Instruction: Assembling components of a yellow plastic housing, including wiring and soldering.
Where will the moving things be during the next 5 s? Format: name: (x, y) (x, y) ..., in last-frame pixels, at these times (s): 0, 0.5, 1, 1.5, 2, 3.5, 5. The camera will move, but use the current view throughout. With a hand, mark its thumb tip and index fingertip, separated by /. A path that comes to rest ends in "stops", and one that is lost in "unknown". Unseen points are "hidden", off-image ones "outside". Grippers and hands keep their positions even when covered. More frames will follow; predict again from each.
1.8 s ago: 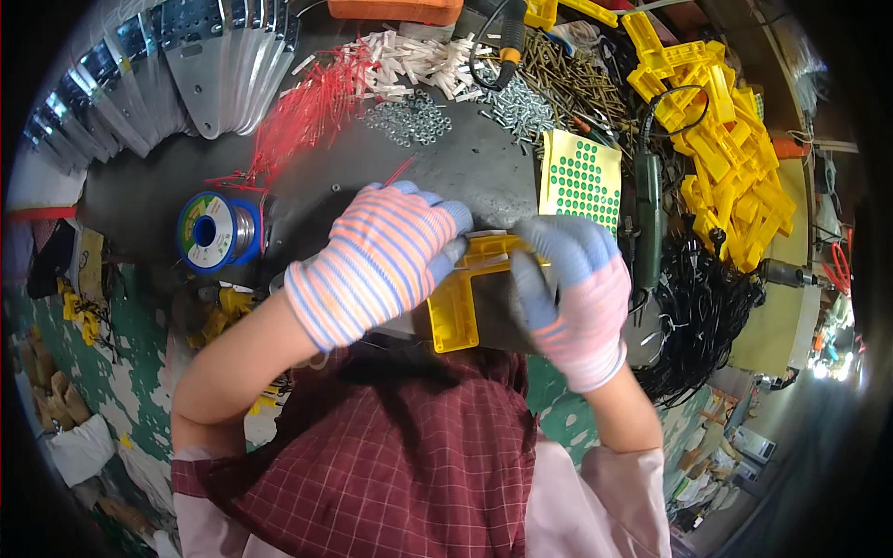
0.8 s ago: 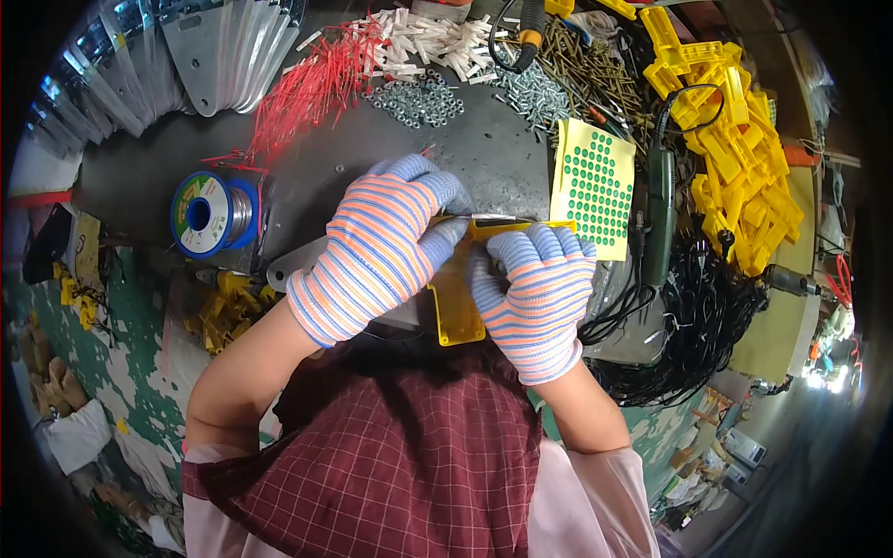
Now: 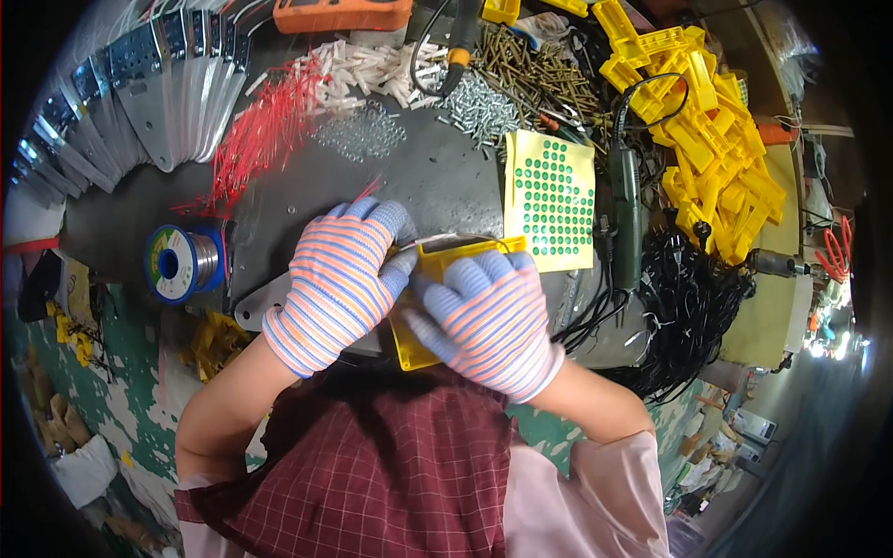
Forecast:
yellow housing base with metal plate: (412, 290) (413, 284) (416, 293) (412, 297) (412, 297) (401, 285) (387, 283)
green and orange screwdriver: (555, 124) (562, 190) (561, 338) (487, 270) (457, 284) hidden (487, 159)
black power cord: (583, 321) (583, 321) (583, 321) (583, 321) (583, 321) (583, 321) (544, 288)
left hand: (404, 250)/(391, 237) (406, 246)/(394, 229) (407, 248)/(395, 225) (406, 253)/(395, 227) (406, 256)/(395, 230) (392, 320)/(364, 240) (427, 264)/(429, 144)
right hand: (422, 314)/(433, 291) (578, 118)/(592, 102) (613, 345)/(615, 297) (672, 350)/(584, 312) (615, 350)/(551, 356) (457, 188)/(450, 157) (527, 282)/(517, 259)

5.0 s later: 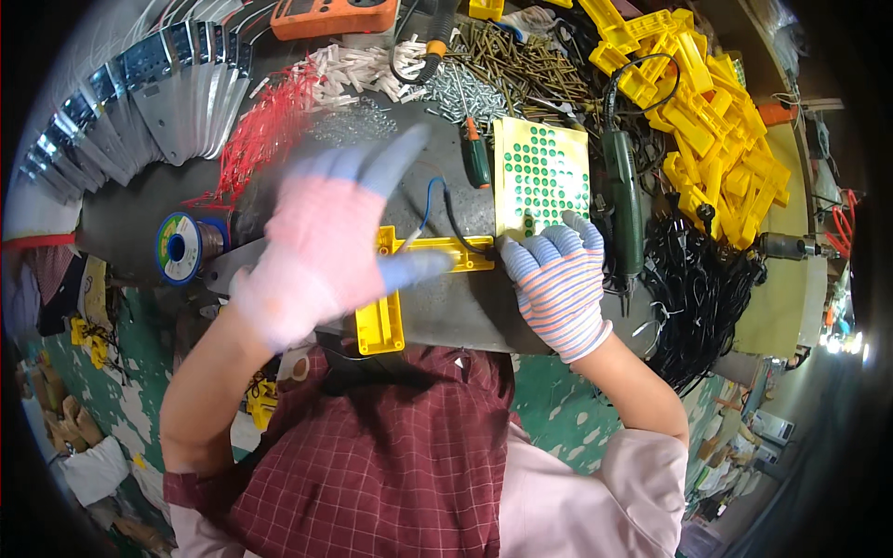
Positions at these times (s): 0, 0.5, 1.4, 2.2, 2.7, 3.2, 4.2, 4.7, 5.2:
yellow housing base with metal plate: (382, 272) (369, 261) (380, 273) (375, 281) (388, 275) (357, 252) (347, 252) (339, 241) (357, 257)
yellow housing cover: hidden hidden hidden (673, 56) (606, 253) (404, 281) (387, 255) (382, 243) (399, 255)
black power cord: (537, 272) (528, 259) (595, 271) (576, 279) stops
left hand: (415, 248)/(410, 131) (380, 320)/(384, 309) (366, 299)/(412, 256) (369, 299)/(413, 266) (381, 269)/(420, 243) (353, 302)/(358, 275) (369, 328)/(393, 281) (381, 324)/(406, 275) (417, 347)/(428, 309)
right hand: (522, 268)/(510, 245) (522, 265)/(504, 239) (521, 250)/(514, 230) (662, 74)/(659, 70) (540, 218)/(525, 222) (431, 293)/(424, 235) (423, 257)/(419, 211) (416, 246)/(414, 209) (440, 255)/(436, 223)

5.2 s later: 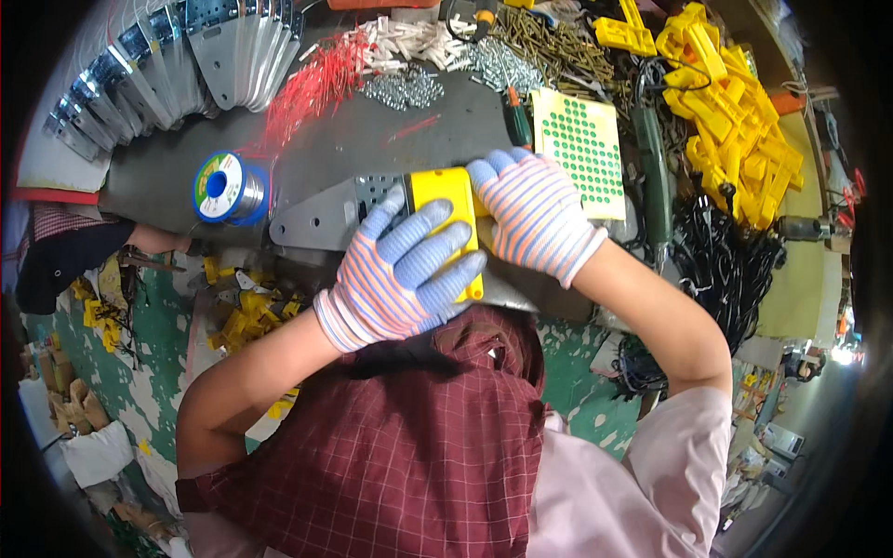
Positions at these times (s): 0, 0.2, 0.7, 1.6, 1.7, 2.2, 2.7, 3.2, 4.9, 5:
left hand: (460, 302)/(475, 258) (461, 305)/(470, 268) (466, 269)/(467, 226) (397, 136)/(398, 123) (390, 149)/(392, 134) (383, 178)/(381, 163) (431, 300)/(425, 281) (439, 318)/(439, 296) (489, 151)/(485, 140) (498, 171)/(496, 160)
right hand: (485, 212)/(483, 179) (463, 161)/(468, 134) (514, 128)/(526, 106) (508, 112)/(506, 104) (504, 110)/(504, 100) (510, 111)/(502, 100) (516, 262)/(513, 249) (500, 258)/(503, 256) (536, 230)/(550, 206) (532, 228)/(546, 205)

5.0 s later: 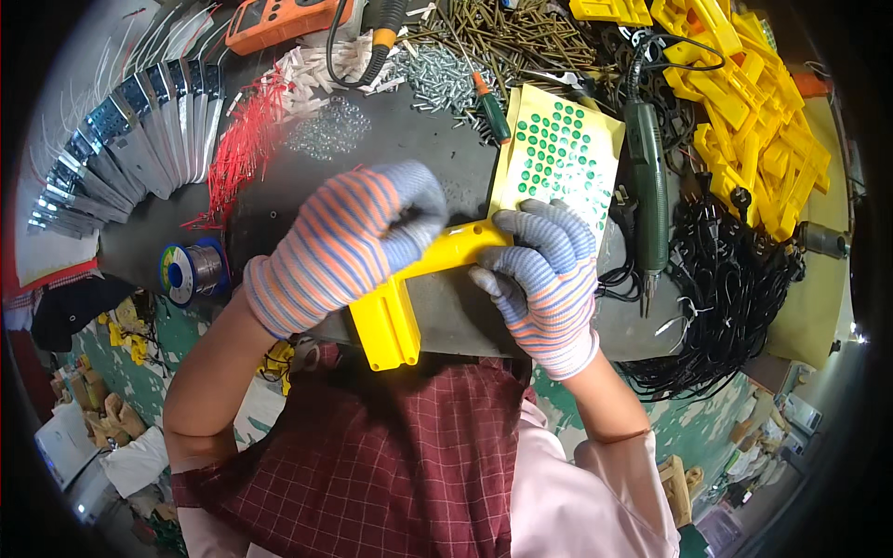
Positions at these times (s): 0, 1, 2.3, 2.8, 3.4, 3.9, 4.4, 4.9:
yellow housing base with metal plate: hidden (348, 290) hidden (335, 302) (335, 302) (335, 302) (266, 288) (270, 282)
yellow housing cover: (384, 286) (386, 285) (373, 280) (373, 280) (373, 280) (373, 280) (366, 312) (372, 312)
left hand: (432, 227)/(431, 210) (464, 221)/(463, 213) (492, 91)/(498, 72) (498, 93)/(503, 75) (383, 212)/(388, 185) (389, 218)/(407, 206) (425, 260)/(417, 238) (435, 257)/(401, 246)
right hand: (482, 278)/(493, 257) (490, 269)/(502, 247) (542, 52)/(547, 35) (537, 31)/(548, 20) (443, 301)/(462, 279) (447, 302)/(462, 283) (434, 301)/(441, 290) (405, 336)/(402, 306)

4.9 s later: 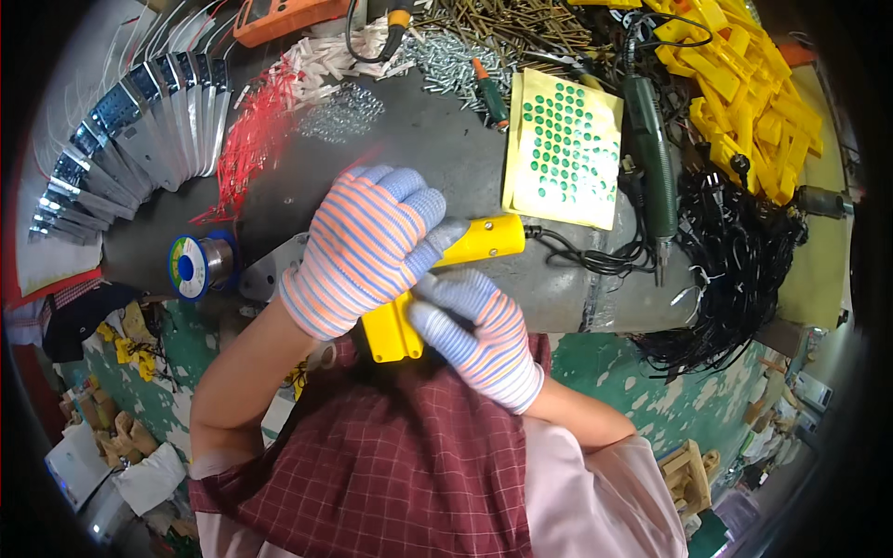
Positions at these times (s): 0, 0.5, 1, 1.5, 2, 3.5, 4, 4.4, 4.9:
yellow housing base with metal plate: (286, 265) (322, 266) (336, 266) (352, 272) (356, 269) (277, 285) (354, 254) (359, 247) (370, 233)
yellow housing cover: (391, 290) (415, 261) (414, 259) (417, 256) (420, 253) (365, 260) (401, 251) (404, 252) (397, 206)
dark green electric screwdriver: (652, 156) (643, 149) (756, 194) (685, 232) (601, 172) (698, 405) (368, 226) (441, 166) (550, 464)
left hand: (450, 233)/(416, 223) (461, 266)/(465, 205) (470, 259)/(463, 204) (472, 268)/(463, 215) (473, 269)/(467, 217) (414, 340)/(382, 306) (412, 340)/(412, 317) (411, 329)/(403, 308) (379, 281)/(398, 242)
right hand: (424, 314)/(419, 285) (637, 162)/(668, 127) (780, 199)/(705, 122) (613, 235)/(588, 135) (607, 193)/(490, 122) (712, 310)/(536, 307) (309, 218)/(322, 142) (365, 201)/(352, 198) (469, 456)/(484, 189)

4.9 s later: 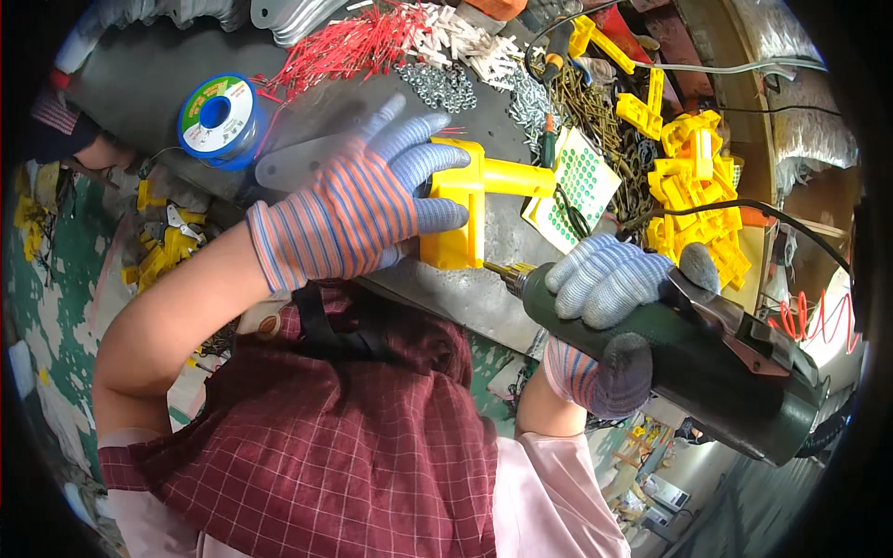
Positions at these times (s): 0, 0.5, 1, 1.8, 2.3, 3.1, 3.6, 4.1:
yellow housing base with metal plate: (423, 195) (429, 179) (427, 184) (433, 243) (428, 231) (439, 231) (475, 231) (475, 231)
yellow housing cover: (459, 186) (462, 184) (462, 185) (464, 251) (461, 247) (467, 245) (497, 249) (497, 249)
dark green electric screwdriver: (677, 356) (652, 316) (619, 359) (709, 298) (611, 263) (598, 252) (597, 275) (597, 266)
left hand: (401, 242)/(463, 215) (423, 207)/(436, 131) (425, 208)/(439, 132) (417, 269)/(435, 189) (406, 277)/(416, 197) (402, 276)/(417, 198) (407, 145)/(415, 130) (416, 103)/(420, 94)
right hand: (626, 363)/(703, 215) (561, 289)/(604, 219) (487, 347)/(524, 272) (792, 321)/(760, 201) (669, 260)/(647, 227) (649, 242)/(633, 227) (645, 264)/(625, 259) (648, 257)/(629, 240)

